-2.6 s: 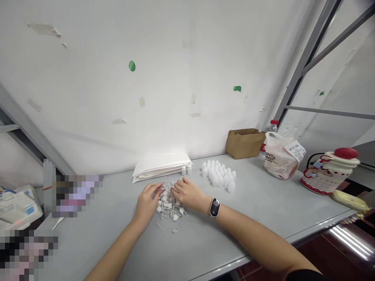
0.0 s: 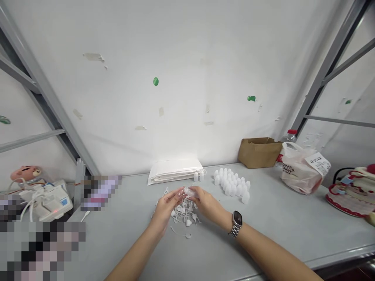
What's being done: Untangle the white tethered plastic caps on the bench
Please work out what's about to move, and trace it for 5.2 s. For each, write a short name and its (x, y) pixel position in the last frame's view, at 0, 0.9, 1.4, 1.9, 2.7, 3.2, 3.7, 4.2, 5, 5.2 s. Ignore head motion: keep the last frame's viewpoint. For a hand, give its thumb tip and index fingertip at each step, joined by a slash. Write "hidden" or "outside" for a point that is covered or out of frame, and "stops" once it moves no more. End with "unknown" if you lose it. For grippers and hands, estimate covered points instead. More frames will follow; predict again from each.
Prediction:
small translucent plastic bottle: (188, 191) (184, 196) (185, 198) (185, 196) (182, 197) (182, 200) (186, 202) (185, 198) (176, 193) (178, 196)
right hand: (192, 197)/(188, 188) (190, 204)/(183, 193) (189, 204)/(183, 195) (185, 198)/(190, 211) (184, 201)/(185, 208) (185, 199)/(183, 203) (189, 201)/(190, 208) (185, 200)/(187, 205) (195, 187)/(194, 194) (203, 192)/(204, 191)

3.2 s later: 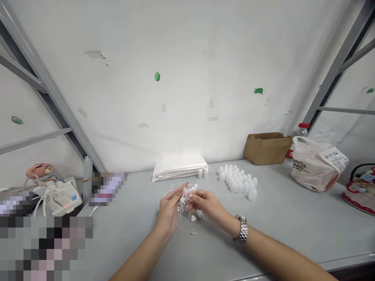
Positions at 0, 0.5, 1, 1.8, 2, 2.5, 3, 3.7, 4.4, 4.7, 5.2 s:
small translucent plastic bottle: (186, 196) (191, 199) (189, 194) (180, 189) (183, 192) (183, 192) (187, 200) stops
white tethered plastic cap: hidden hidden hidden hidden hidden (201, 194) (196, 190) (192, 198) (193, 202) (192, 197) (194, 200)
left hand: (184, 187)/(187, 185) (188, 190)/(192, 188) (185, 190)/(188, 186) (186, 188)/(191, 188) (183, 186)/(187, 188) (189, 191)/(188, 193) (197, 200)/(196, 197) (189, 203)/(191, 202) (188, 204)/(190, 200) stops
right hand: (189, 196)/(187, 199) (193, 198)/(194, 204) (189, 196)/(191, 202) (200, 184)/(199, 191) (207, 188)/(208, 188) (203, 195)/(205, 194) (202, 187)/(199, 188) (200, 203)/(192, 200) (195, 203)/(196, 203) (195, 202)/(193, 198) (196, 200)/(196, 202)

